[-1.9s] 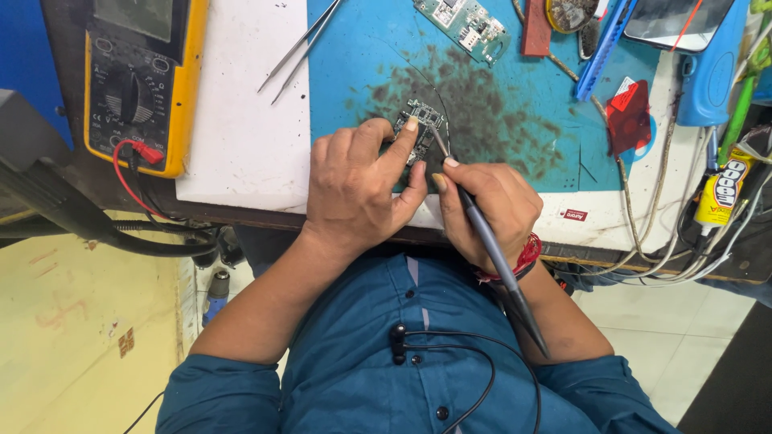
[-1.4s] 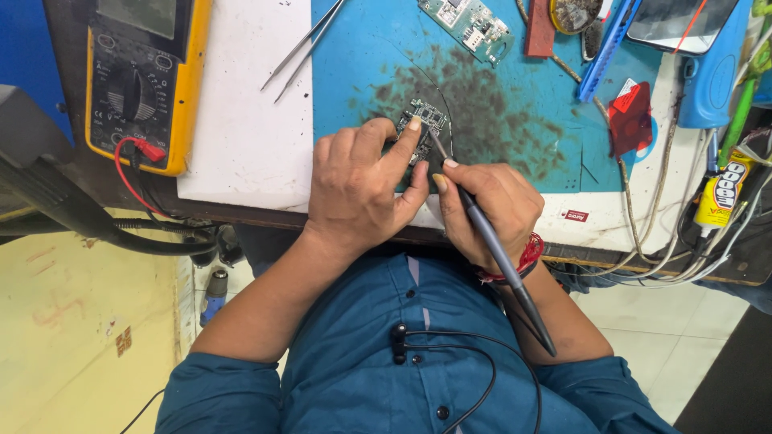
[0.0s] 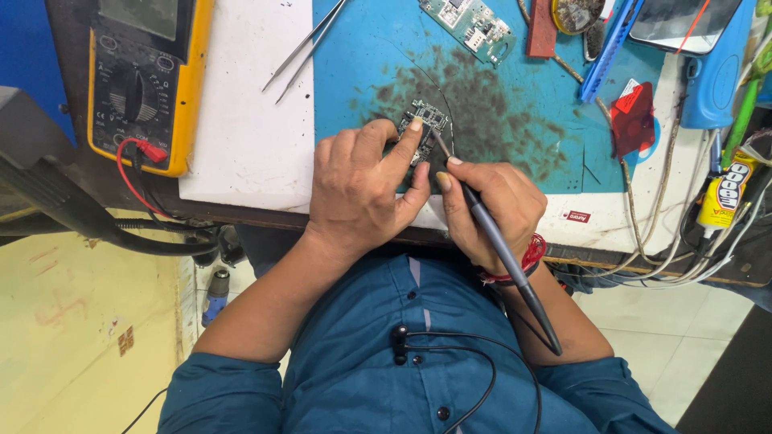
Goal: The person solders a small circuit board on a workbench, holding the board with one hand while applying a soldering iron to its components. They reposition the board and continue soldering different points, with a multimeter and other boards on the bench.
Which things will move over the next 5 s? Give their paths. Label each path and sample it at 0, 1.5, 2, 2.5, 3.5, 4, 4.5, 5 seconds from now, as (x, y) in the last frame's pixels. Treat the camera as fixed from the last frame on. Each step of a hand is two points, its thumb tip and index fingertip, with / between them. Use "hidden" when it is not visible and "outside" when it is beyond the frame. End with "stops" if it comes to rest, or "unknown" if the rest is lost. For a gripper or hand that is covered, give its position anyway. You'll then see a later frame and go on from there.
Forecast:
grey soldering iron: (489, 227) (548, 202) (536, 201) (532, 202) (520, 212) stops
metal tweezers: (306, 47) hidden hidden hidden (368, 131) (371, 134) (373, 136) (375, 140)
left hand: (423, 166)/(415, 123) outside unknown
right hand: (444, 174)/(455, 164) (509, 151)/(512, 137) (493, 153)/(498, 139) (489, 153)/(503, 135) (471, 164)/(478, 163) (466, 161)/(474, 161) stops

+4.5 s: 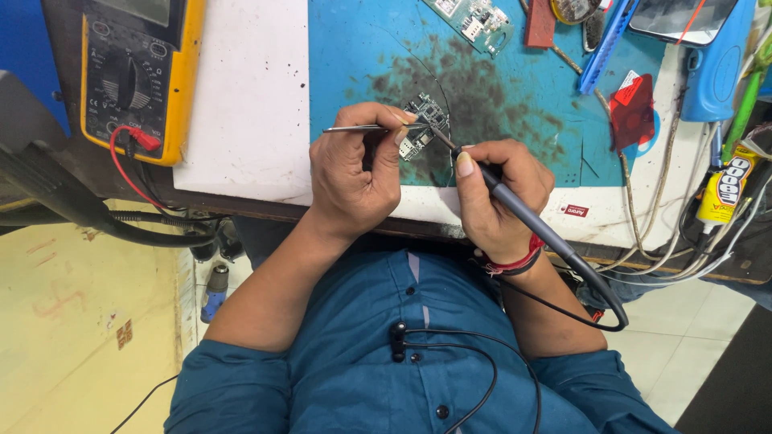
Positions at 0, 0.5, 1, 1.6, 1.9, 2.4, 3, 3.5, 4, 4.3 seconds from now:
grey soldering iron: (515, 206) (513, 206) (513, 208) (516, 208) (545, 199) (527, 203) (521, 208) stops
right hand: (464, 153)/(472, 153) (462, 154)/(468, 154) (463, 155)/(469, 155) (464, 156)/(479, 147) (471, 158)/(495, 146) (460, 158)/(479, 153) (457, 163)/(475, 157) stops

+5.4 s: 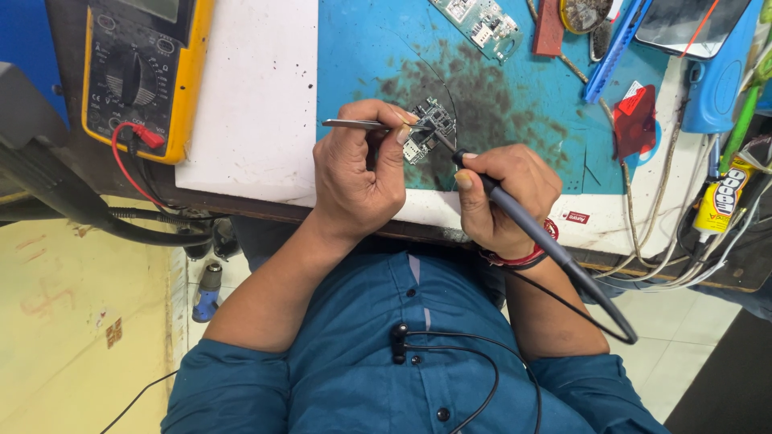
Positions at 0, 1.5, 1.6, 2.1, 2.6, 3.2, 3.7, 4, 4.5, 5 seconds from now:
grey soldering iron: (516, 213) (540, 199) (538, 200) (538, 198) (545, 197) (532, 205) (523, 207) stops
right hand: (455, 166)/(473, 162) (476, 158)/(488, 156) (472, 159)/(487, 157) (471, 157)/(482, 155) (476, 156)/(485, 155) (470, 158)/(481, 158) (464, 159)/(480, 160) stops

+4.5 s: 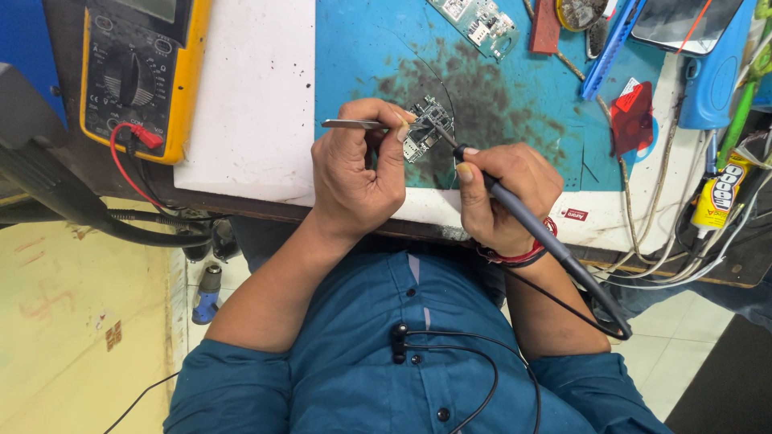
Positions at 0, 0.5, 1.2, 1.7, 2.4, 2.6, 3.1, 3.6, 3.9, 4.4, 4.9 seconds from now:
grey soldering iron: (515, 207) (516, 207) (528, 206) (515, 210) (509, 216) (506, 218) (509, 213) (512, 214) (532, 197) (548, 182) (556, 158)
right hand: (457, 160)/(473, 159) (457, 161)/(472, 160) (464, 161)/(480, 164) (456, 161)/(472, 160) (452, 165)/(466, 164) (448, 172)/(463, 174) (456, 163)/(469, 162) (454, 166)/(469, 165) (464, 163)/(473, 163) (480, 146)/(484, 147) (489, 132)/(489, 138)

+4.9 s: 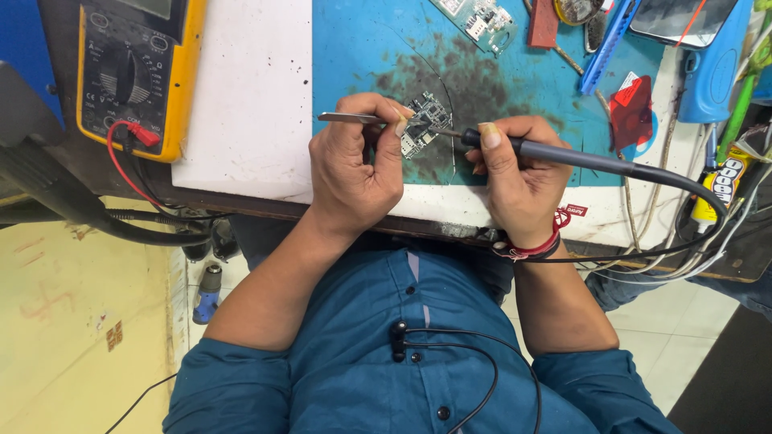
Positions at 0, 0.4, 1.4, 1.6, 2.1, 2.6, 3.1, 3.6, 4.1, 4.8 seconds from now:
grey soldering iron: (557, 154) (561, 151) (524, 210) (509, 214) (500, 225) (490, 230) (507, 218) (496, 228) (501, 226) (503, 223)
metal tweezers: (367, 119) (365, 118) (371, 59) (339, 47) stops
left hand: (399, 116)/(391, 111) (398, 117)/(390, 109) (372, 92)/(357, 52) (410, 153)/(398, 102) (416, 151)/(405, 104) stops
right hand: (489, 129)/(489, 135) (490, 130)/(489, 132) (465, 159)/(475, 158) (458, 163)/(467, 164) (452, 167)/(459, 167) (445, 168)/(451, 159) (462, 164)/(468, 163) (454, 168)/(460, 165) (456, 171)/(463, 171) (458, 168)/(466, 167)

